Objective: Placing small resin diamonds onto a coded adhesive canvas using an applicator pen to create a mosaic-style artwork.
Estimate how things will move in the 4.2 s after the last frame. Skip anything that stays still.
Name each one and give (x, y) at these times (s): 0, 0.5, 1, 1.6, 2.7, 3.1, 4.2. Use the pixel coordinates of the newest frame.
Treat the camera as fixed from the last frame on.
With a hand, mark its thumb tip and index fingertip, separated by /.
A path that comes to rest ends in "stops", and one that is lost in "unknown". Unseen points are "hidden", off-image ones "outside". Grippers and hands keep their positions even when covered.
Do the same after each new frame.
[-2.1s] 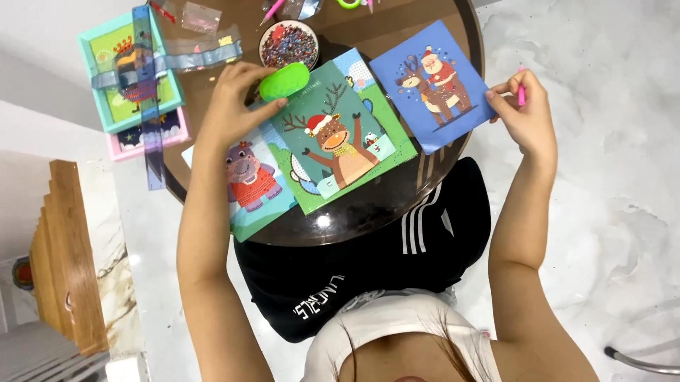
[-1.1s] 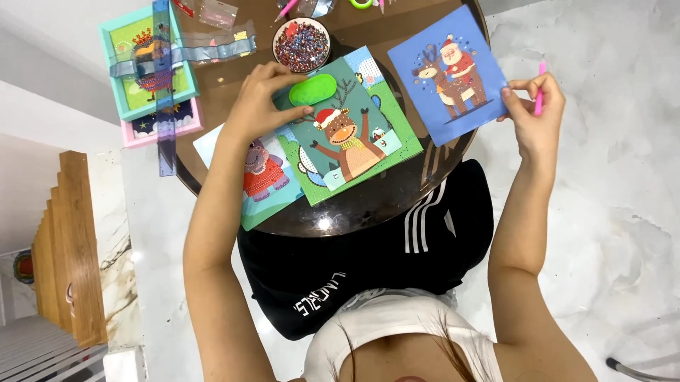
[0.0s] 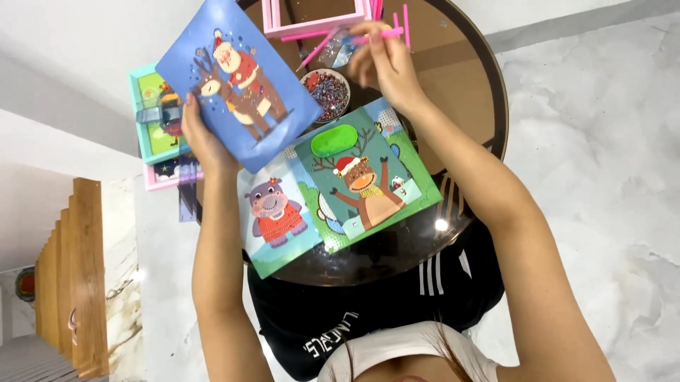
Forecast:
blue Santa and reindeer canvas: (238, 83) (240, 87) (240, 90) (239, 90) (239, 92) (266, 101) (301, 120)
pink applicator pen: (377, 36) (347, 73) (341, 81) (339, 83) (341, 82) (374, 50) (346, 96)
left hand: (190, 102)/(196, 92) (192, 106)/(198, 100) (191, 98)/(196, 105) (190, 99)/(195, 105) (191, 99)/(194, 104) (220, 103)/(229, 104) (260, 111)/(275, 120)
right hand: (372, 30)/(348, 32) (339, 71)/(338, 79) (333, 86)/(332, 91) (331, 89)/(332, 92) (333, 87)/(331, 91) (370, 40)/(360, 54) (332, 94)/(331, 106)

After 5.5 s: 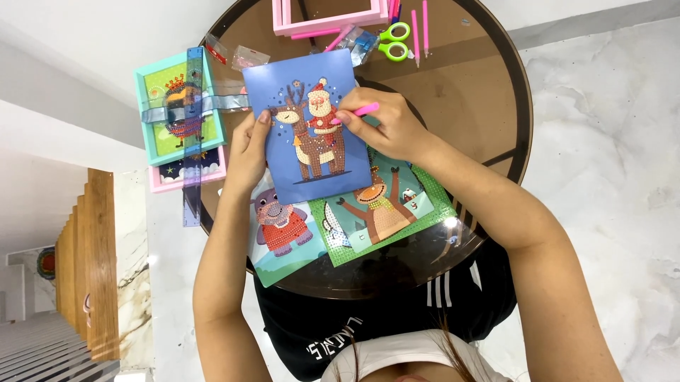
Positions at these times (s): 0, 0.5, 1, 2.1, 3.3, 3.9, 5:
blue Santa and reindeer canvas: (308, 125) (307, 128) (307, 126) (372, 179) (472, 135) (472, 146) (472, 146)
pink applicator pen: (355, 114) (352, 123) (355, 121) (466, 182) (553, 134) (564, 145) (511, 177)
translucent blue ruler: (193, 137) (193, 137) (193, 137) (193, 137) (179, 124) (160, 111) (488, 191)
left hand: (263, 112)/(277, 126) (263, 111)/(276, 124) (263, 111)/(277, 124) (325, 174)/(332, 176) (200, 162)/(165, 151) (182, 171)/(159, 153) (479, 264)/(480, 222)
right hand: (342, 111)/(336, 119) (338, 120)/(332, 124) (341, 120)/(332, 122) (433, 194)/(462, 188) (518, 134)/(543, 133) (531, 143)/(544, 146) (476, 186)/(499, 187)

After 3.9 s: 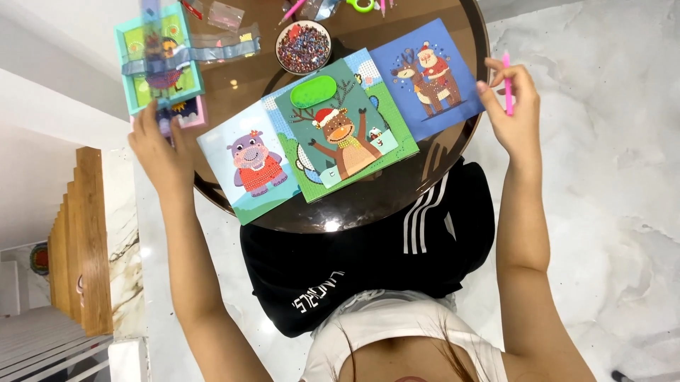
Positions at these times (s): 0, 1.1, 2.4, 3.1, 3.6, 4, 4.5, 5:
pink applicator pen: (508, 83) (467, 116) (435, 78) (445, 78) (448, 75) (455, 77) (450, 82) (451, 82)
translucent blue ruler: (156, 58) (446, 127) (437, 126) (440, 127) stops
left hand: (175, 121)/(155, 101) (442, 193)/(440, 154) (457, 207)/(445, 163) (444, 211)/(460, 176) (452, 208)/(462, 176) (457, 215)/(469, 180) (454, 217)/(468, 179) (455, 213)/(460, 181)
right hand: (481, 84)/(492, 86) (438, 128)/(457, 127) (413, 86)/(431, 92) (422, 85)/(437, 78) (425, 84)/(439, 89) (427, 92)/(447, 89) stops

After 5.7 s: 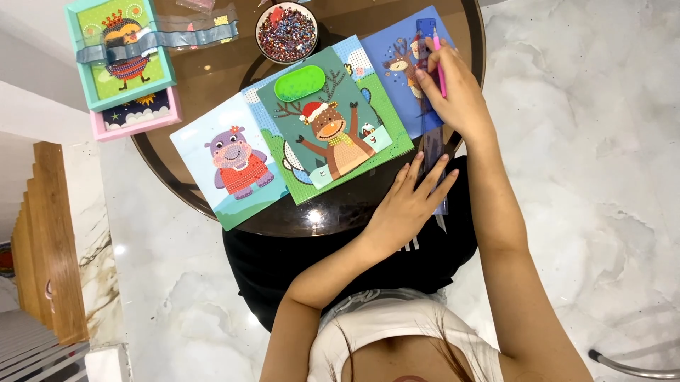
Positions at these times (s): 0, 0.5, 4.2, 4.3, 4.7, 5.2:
pink applicator pen: (440, 64) (443, 60) hidden (640, 372) (577, 188) (446, 114)
translucent blue ruler: (432, 117) (434, 114) (246, 100) (247, 101) (244, 102) (299, 107)
left hand: (432, 200)/(452, 170) (434, 197)/(456, 167) (310, 201)/(299, 190) (310, 201)/(300, 190) (315, 201)/(298, 190) (304, 223)/(296, 207)

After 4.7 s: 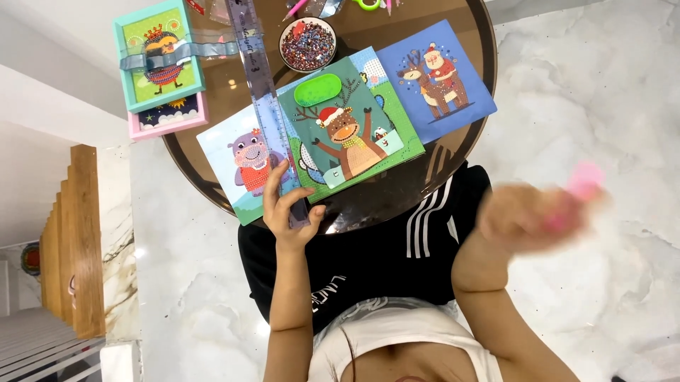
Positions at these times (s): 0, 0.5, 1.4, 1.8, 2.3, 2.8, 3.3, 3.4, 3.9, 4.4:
pink applicator pen: (574, 196) (452, 127) (472, 116) (470, 117) (494, 131) (531, 163) (540, 164) (542, 164) (539, 168) (536, 171)
translucent blue ruler: (267, 108) (316, 116) (371, 172) (365, 162) (380, 130) (432, 153) (444, 149) (445, 149) (443, 155) (434, 160)
left hand: (327, 202)/(311, 192) (315, 223)/(308, 208) (294, 225)/(290, 207) (281, 196)/(264, 192) (257, 188)/(245, 187) (344, 205)/(341, 182) (352, 213)/(348, 187) (352, 212)/(348, 188) (352, 210)/(347, 186) (345, 206)/(330, 185)
right hand: (567, 220)/(559, 223) (437, 134)/(443, 135) (464, 108)/(476, 115) (460, 110)/(473, 119) (481, 118)/(497, 128) (515, 150)/(534, 161) (525, 150)/(542, 162) (526, 151)/(542, 162) (523, 156)/(540, 167) (525, 159)/(538, 169)

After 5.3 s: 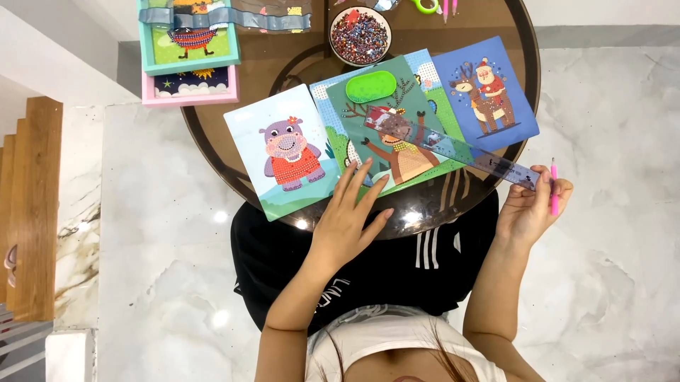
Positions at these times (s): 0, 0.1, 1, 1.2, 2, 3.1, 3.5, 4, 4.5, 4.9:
pink applicator pen: (554, 188) (554, 187) (555, 168) (556, 168) (622, 164) (330, 107) (332, 108) (331, 108) (316, 132) (317, 133)
translucent blue ruler: (459, 151) (459, 149) (450, 150) (451, 149) (446, 144) stops
left hand: (391, 211)/(384, 177) (391, 211)/(384, 177) (389, 206)/(383, 179) (389, 206)/(383, 179) (391, 207)/(387, 181) (391, 209)/(392, 195) (392, 209)/(393, 195) (391, 209)/(392, 194) (386, 205)/(384, 197) (385, 203)/(382, 197)
right hand: (549, 175)/(557, 186) (548, 173)/(556, 185) (536, 157)/(554, 169) (530, 156)/(555, 169) (608, 173)/(585, 134) (326, 114)/(321, 114) (328, 113)/(327, 116) (326, 116)/(324, 118) (315, 136)/(307, 134) (315, 136)/(306, 133)

